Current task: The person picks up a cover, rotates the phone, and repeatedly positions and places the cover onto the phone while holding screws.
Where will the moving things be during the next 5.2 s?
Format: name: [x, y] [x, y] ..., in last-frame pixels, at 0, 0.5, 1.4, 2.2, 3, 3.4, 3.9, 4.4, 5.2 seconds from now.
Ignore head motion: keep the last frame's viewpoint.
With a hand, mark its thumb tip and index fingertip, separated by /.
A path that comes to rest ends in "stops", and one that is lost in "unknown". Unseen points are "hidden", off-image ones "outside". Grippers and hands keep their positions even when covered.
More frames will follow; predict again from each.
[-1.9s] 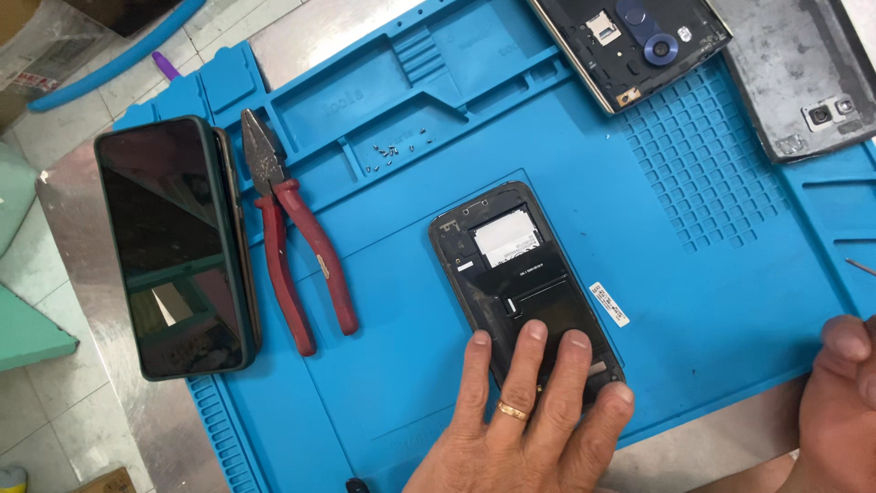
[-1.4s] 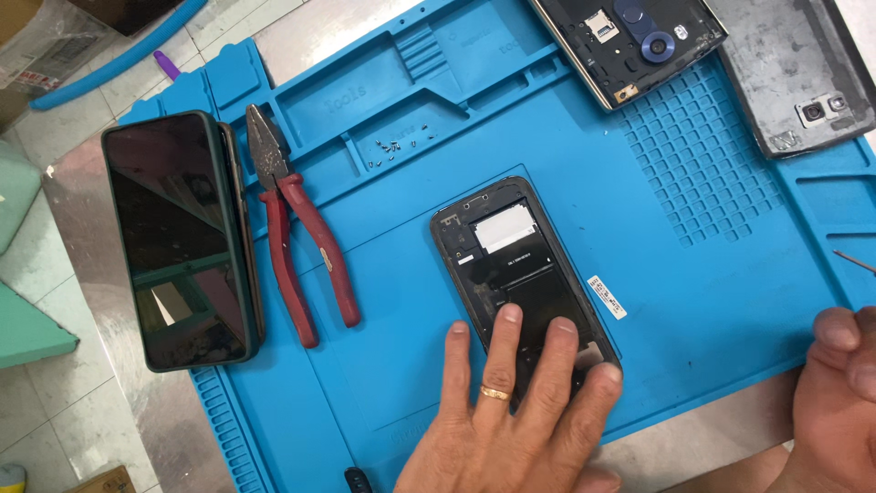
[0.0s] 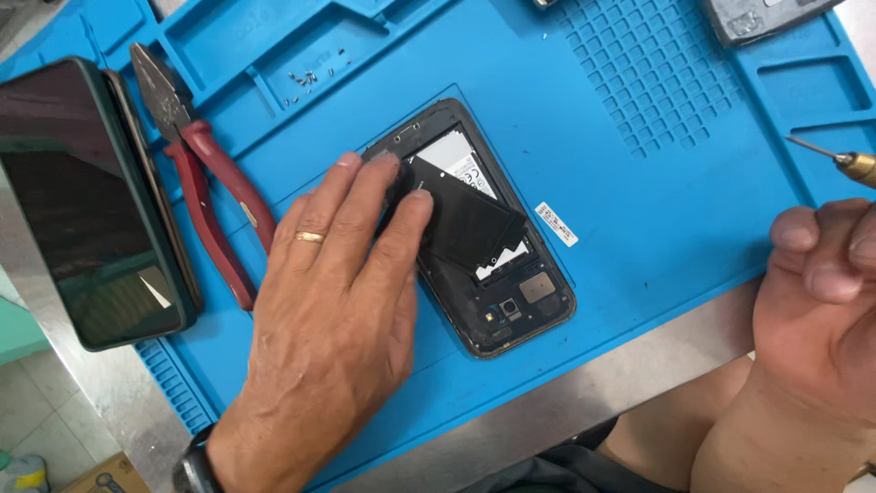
thin black cover sheet: [457, 219] [476, 244] [450, 233] [452, 219] [499, 227] [501, 228] [477, 240] [484, 258] [448, 245]
gold precision screwdriver: [857, 166] [857, 150] [866, 170] [841, 170] [858, 183] [853, 186] [857, 186] [867, 182] [866, 178]
left hand: [405, 248]/[420, 198] [445, 269]/[469, 213] [418, 304]/[448, 235] [438, 284]/[408, 239] [548, 322]/[520, 289] [534, 335]/[513, 268] [515, 417]/[515, 293] [508, 398]/[510, 299] [479, 397]/[466, 267]
right hand: outside outside outside/[859, 256] outside/[839, 259] outside outside outside outside/[859, 272] outside/[865, 269]

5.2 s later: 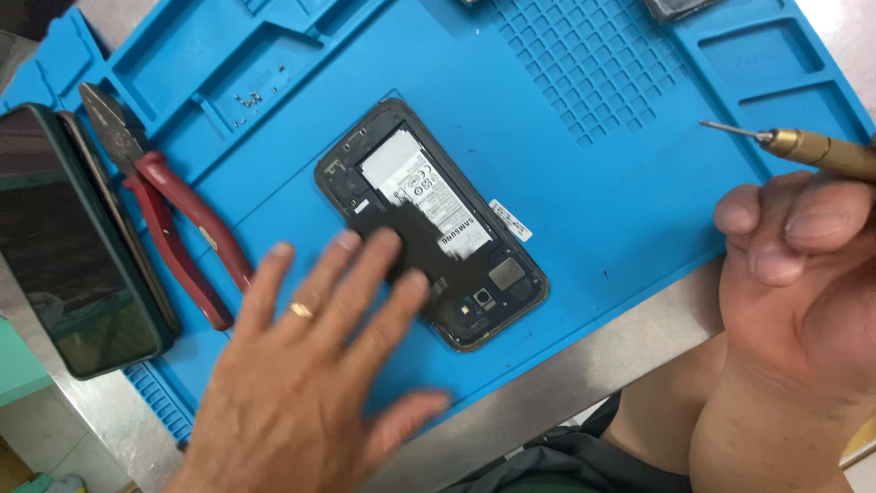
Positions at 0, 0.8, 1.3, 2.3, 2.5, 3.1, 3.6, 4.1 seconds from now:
thin black cover sheet: [404, 253] [446, 259] [455, 277] [427, 228] [425, 217] [427, 207] [436, 214] [418, 208]
gold precision screwdriver: [819, 149] [820, 125] [823, 138] [617, 237] [589, 232] [568, 243] [561, 250] [581, 226]
left hand: [447, 400]/[421, 274] [472, 422]/[457, 283] [474, 438]/[467, 301] [528, 440]/[488, 303] [540, 432]/[516, 302] [524, 421]/[503, 292] [527, 408]/[492, 292] [520, 427]/[471, 280]
right hand: outside/[824, 243] outside/[822, 216] outside [574, 287]/[559, 266] [529, 292]/[530, 267] [538, 304]/[507, 280] [539, 312]/[502, 288] [551, 294]/[524, 242]

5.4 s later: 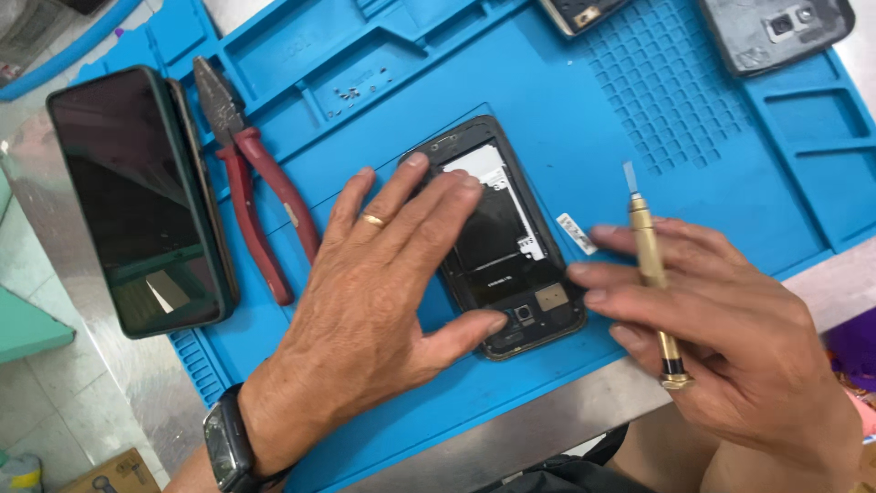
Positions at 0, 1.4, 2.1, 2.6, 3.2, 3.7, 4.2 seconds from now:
thin black cover sheet: [490, 240] [489, 242] [518, 266] [529, 266] [524, 276] [524, 274] [489, 255]
gold precision screwdriver: [653, 274] [636, 256] [765, 232] [681, 270] [657, 239] [653, 256] [725, 243]
left hand: [497, 322]/[471, 186] [467, 363]/[498, 232] [435, 291]/[507, 245] [454, 311]/[512, 261] [513, 377]/[533, 308] [533, 383]/[548, 286] [444, 250]/[455, 242]
right hand: [617, 326]/[593, 300] [613, 291]/[587, 254] [735, 256]/[717, 242] [610, 294]/[618, 267] [566, 312]/[598, 246] [585, 303]/[599, 267] [638, 301]/[641, 247]

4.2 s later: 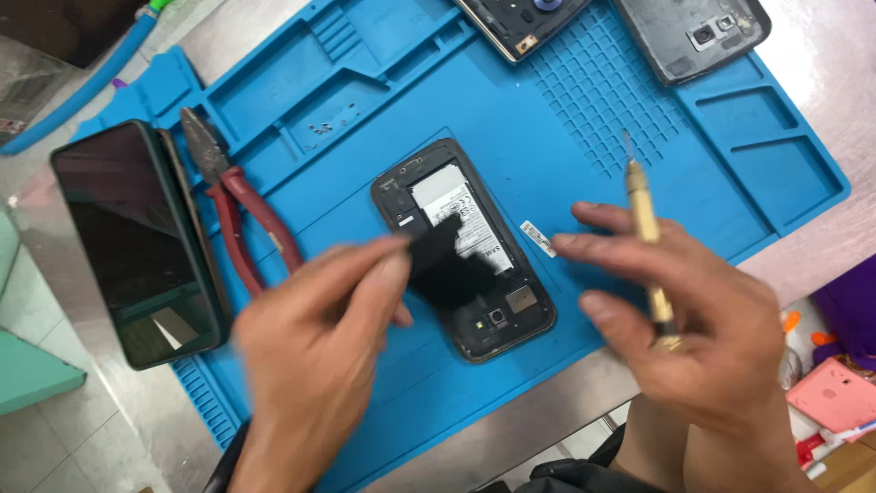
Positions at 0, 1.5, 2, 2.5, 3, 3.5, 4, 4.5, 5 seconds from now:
thin black cover sheet: [445, 267] [434, 212] [474, 263] [471, 263] [434, 269] [407, 276] [436, 275] [457, 255] [462, 258]
gold precision screwdriver: [647, 240] [598, 238] [592, 250] [610, 240] [617, 241] [603, 249] [598, 255] [591, 258] [602, 256]
left hand: [402, 265]/[414, 258] [503, 350]/[471, 252] [545, 428]/[523, 321] [499, 358]/[524, 279] [395, 303]/[421, 245] [373, 290]/[366, 211] [404, 294]/[384, 213] [422, 296]/[412, 259] [468, 378]/[484, 306]
right hand: [580, 298]/[578, 249] [563, 300]/[542, 250] [563, 291]/[535, 258] [582, 268]/[551, 251] [588, 268]/[556, 249] [575, 276]/[549, 258] [568, 299]/[540, 265] [562, 295]/[548, 278] [567, 288]/[545, 261]

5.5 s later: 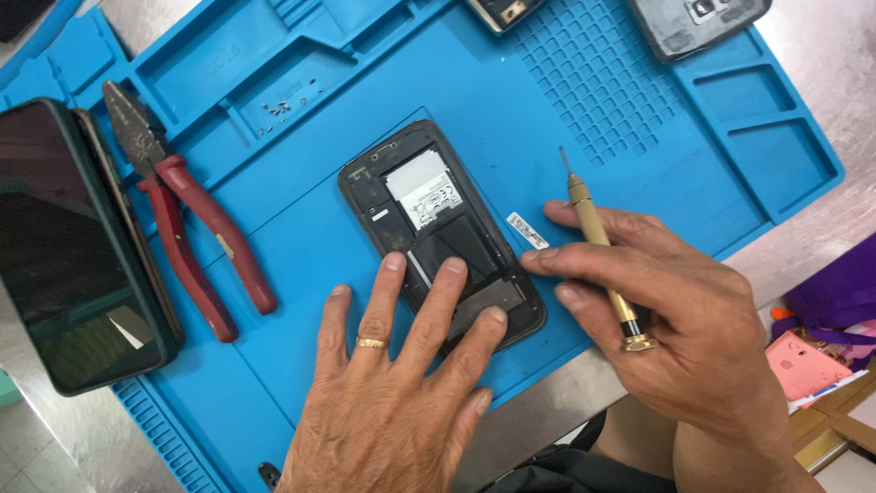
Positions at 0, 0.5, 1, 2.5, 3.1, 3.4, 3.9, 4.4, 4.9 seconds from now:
thin black cover sheet: [465, 274] [445, 261] [473, 273] [480, 268] [475, 272] [474, 269] [474, 268] [469, 266] [460, 269]
gold precision screwdriver: [598, 246] [600, 242] [598, 244] [599, 207] stops
left hand: [484, 416]/[498, 314] [486, 424]/[475, 323] [517, 417]/[492, 320] [573, 400]/[554, 375] [564, 407]/[553, 373] [566, 398]/[554, 376] [564, 396]/[557, 372] [576, 437]/[553, 364] [457, 305]/[407, 215]
right hand: [559, 280]/[537, 262] [563, 275]/[542, 254] [553, 285]/[539, 254] [522, 290]/[540, 222] [518, 291]/[537, 218] [516, 291]/[541, 217] [517, 290]/[539, 219] [519, 290]/[542, 216] [516, 293]/[541, 210]

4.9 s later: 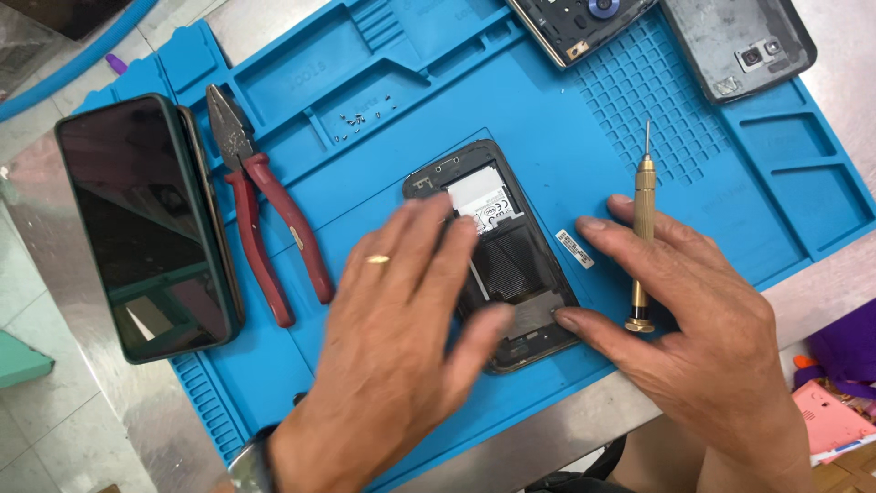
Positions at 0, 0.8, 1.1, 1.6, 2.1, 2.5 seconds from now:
thin black cover sheet: [512, 277] [497, 285] [439, 213] [435, 203] [359, 183] [372, 233]
gold precision screwdriver: [643, 226] [656, 222] [770, 216] [844, 259] hidden hidden
left hand: [506, 310]/[470, 222] [458, 263]/[457, 215] [425, 226]/[393, 175] [390, 216]/[379, 195] [334, 219]/[292, 186] [331, 217]/[294, 178]
right hand: [560, 305]/[592, 229] [583, 319]/[631, 220] [669, 295]/[735, 196] [802, 284]/[831, 205] [722, 372]/[781, 405] outside

